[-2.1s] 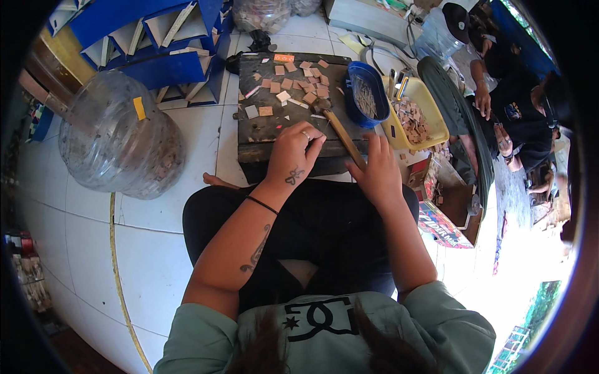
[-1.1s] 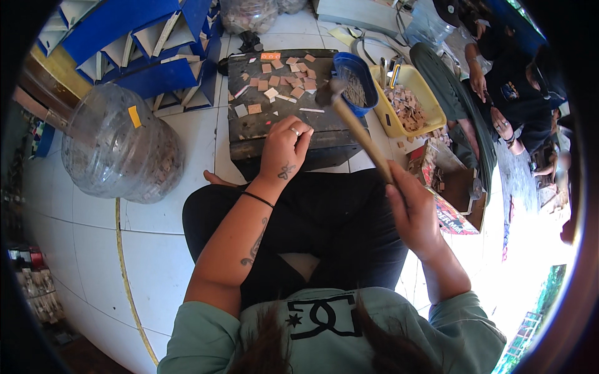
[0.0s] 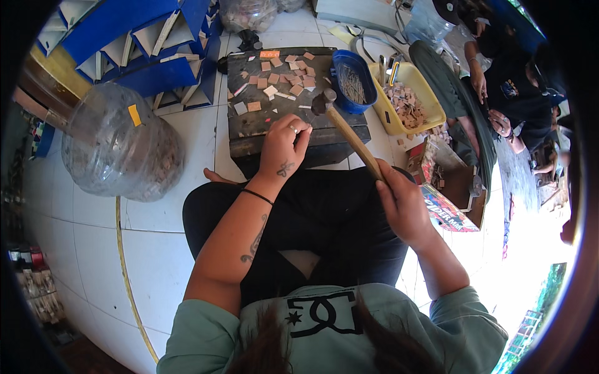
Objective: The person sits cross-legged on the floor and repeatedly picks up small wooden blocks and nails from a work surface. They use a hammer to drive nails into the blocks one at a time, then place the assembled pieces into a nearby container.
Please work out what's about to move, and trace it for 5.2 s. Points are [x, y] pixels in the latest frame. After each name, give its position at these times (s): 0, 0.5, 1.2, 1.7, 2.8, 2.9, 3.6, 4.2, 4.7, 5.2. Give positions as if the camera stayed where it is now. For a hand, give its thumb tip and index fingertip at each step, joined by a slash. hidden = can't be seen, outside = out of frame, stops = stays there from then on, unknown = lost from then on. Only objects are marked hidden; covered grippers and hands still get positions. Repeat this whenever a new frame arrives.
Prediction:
wooden-handled hammer: [356, 141] [366, 140] [346, 158] [349, 155] [361, 139] [361, 140] [355, 138] [355, 137] [366, 129] [334, 115]
small wooden block: [306, 129] [298, 133] [293, 139] [292, 138] [303, 127] [304, 127] hidden hidden hidden [331, 138]
thin metal nail: hidden [306, 121] [304, 137] [308, 136] hidden hidden hidden hidden hidden [319, 122]
left hand: [309, 129]/[307, 131] [299, 134]/[297, 129] [293, 139]/[293, 134] [293, 137]/[293, 133] [305, 129]/[302, 130] [306, 129]/[302, 130] [312, 126]/[304, 132] [309, 126]/[304, 131] [309, 128]/[303, 129] [326, 125]/[332, 121]
right hand: [381, 184]/[379, 157] [381, 186]/[380, 163] [368, 195]/[365, 165] [365, 193]/[364, 163] [379, 182]/[379, 152] [379, 182]/[379, 152] [382, 189]/[377, 154] [379, 186]/[376, 151] [378, 171]/[377, 138] [339, 146]/[344, 131]

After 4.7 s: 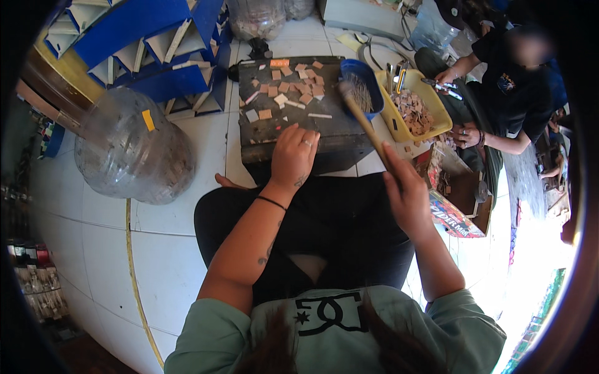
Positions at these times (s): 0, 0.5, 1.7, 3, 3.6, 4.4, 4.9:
wooden-handled hammer: [373, 137] [342, 123] stops
small wooden block: hidden hidden [311, 72] [312, 137] [317, 142] [316, 141] [319, 136]
thin metal nail: hidden hidden [358, 73] [326, 137] [322, 138] [319, 135] hidden
left hand: [318, 135]/[312, 137] [334, 133]/[340, 128] [311, 79]/[308, 76] [314, 142]/[313, 134] [317, 147]/[312, 143] [317, 145]/[315, 140] [320, 137]/[317, 137]
right hand: [384, 177]/[383, 146] [347, 153]/[351, 138] [360, 82]/[367, 85] [335, 131]/[336, 129] [325, 137]/[327, 133] [322, 138]/[323, 133] [352, 149]/[358, 126]

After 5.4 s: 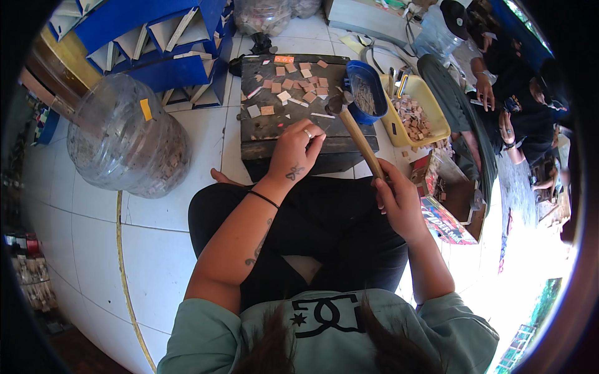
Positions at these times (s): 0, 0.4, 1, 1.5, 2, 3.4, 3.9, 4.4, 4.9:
wooden-handled hammer: [363, 146] [372, 151] [359, 159] [352, 132] [345, 119] [354, 139] [370, 144] [369, 148] [373, 144]
left hand: [322, 137]/[320, 138] [322, 136]/[319, 137] [321, 136]/[318, 137] [316, 141]/[319, 138] [329, 147]/[330, 156] [317, 135]/[312, 135] stops
right hand: [376, 183]/[375, 164] [384, 193]/[384, 168] [378, 192]/[377, 167] [361, 155]/[366, 134] [332, 135]/[331, 135] [366, 171]/[373, 149] [388, 199]/[386, 171] [389, 200]/[387, 171] [391, 195]/[389, 170]

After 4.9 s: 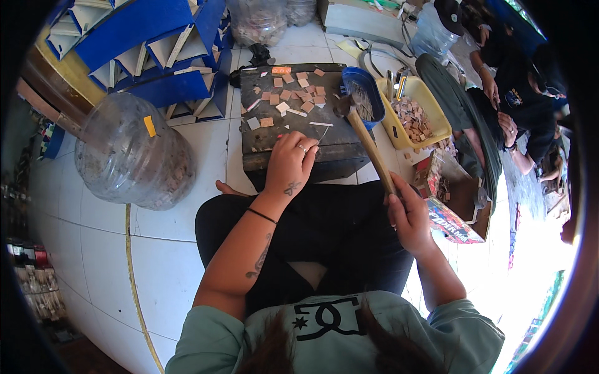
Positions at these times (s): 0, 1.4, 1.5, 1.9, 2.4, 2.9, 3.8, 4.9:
wooden-handled hammer: [371, 150] [345, 171] [353, 167] [358, 161] [365, 157] [365, 154] [361, 160] [350, 155]
small wooden block: [316, 147] [303, 155] [304, 155] [303, 152] [317, 142] hidden hidden [436, 113]
thin metal nail: [323, 137] [311, 151] [313, 149] [313, 147] hidden hidden hidden hidden
left hand: [315, 147]/[314, 144] [302, 152]/[302, 152] [302, 152]/[301, 152] [304, 153]/[302, 148] [321, 144]/[319, 139] [325, 140]/[318, 145] [324, 142]/[320, 144] [313, 106]/[308, 88]
right hand: [391, 199]/[388, 174] [370, 207]/[366, 180] [371, 206]/[367, 178] [377, 199]/[374, 172] [385, 201]/[382, 173] [390, 207]/[388, 174] [388, 206]/[385, 175] [422, 109]/[428, 105]

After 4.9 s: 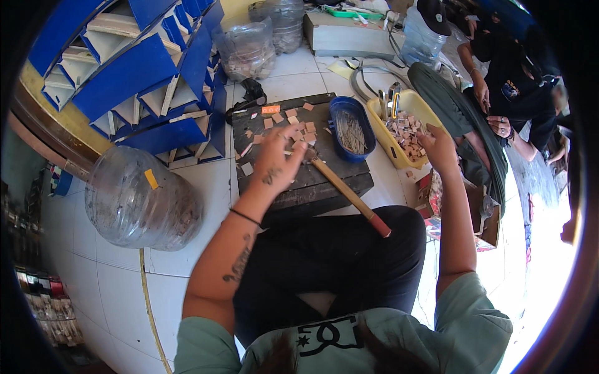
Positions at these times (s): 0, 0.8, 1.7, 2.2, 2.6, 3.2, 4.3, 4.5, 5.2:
small wooden block: hidden [286, 126] [312, 185] [312, 184] [312, 185] [313, 186] stops
thin metal nail: hidden hidden [356, 112] [346, 135] [322, 174] [327, 179] [315, 184] [317, 183] [321, 181]
left hand: [303, 145]/[298, 126] [290, 128]/[287, 119] [311, 188]/[309, 184] [309, 188]/[308, 184] [310, 188]/[308, 181] [314, 189]/[311, 185] stops
right hand: [416, 129]/[422, 122] [343, 134]/[354, 129] [356, 119]/[363, 120] [345, 143]/[340, 136] [319, 173]/[320, 169] [326, 173]/[329, 173] [319, 183]/[320, 180] [314, 191]/[316, 188] [321, 180]/[325, 177]

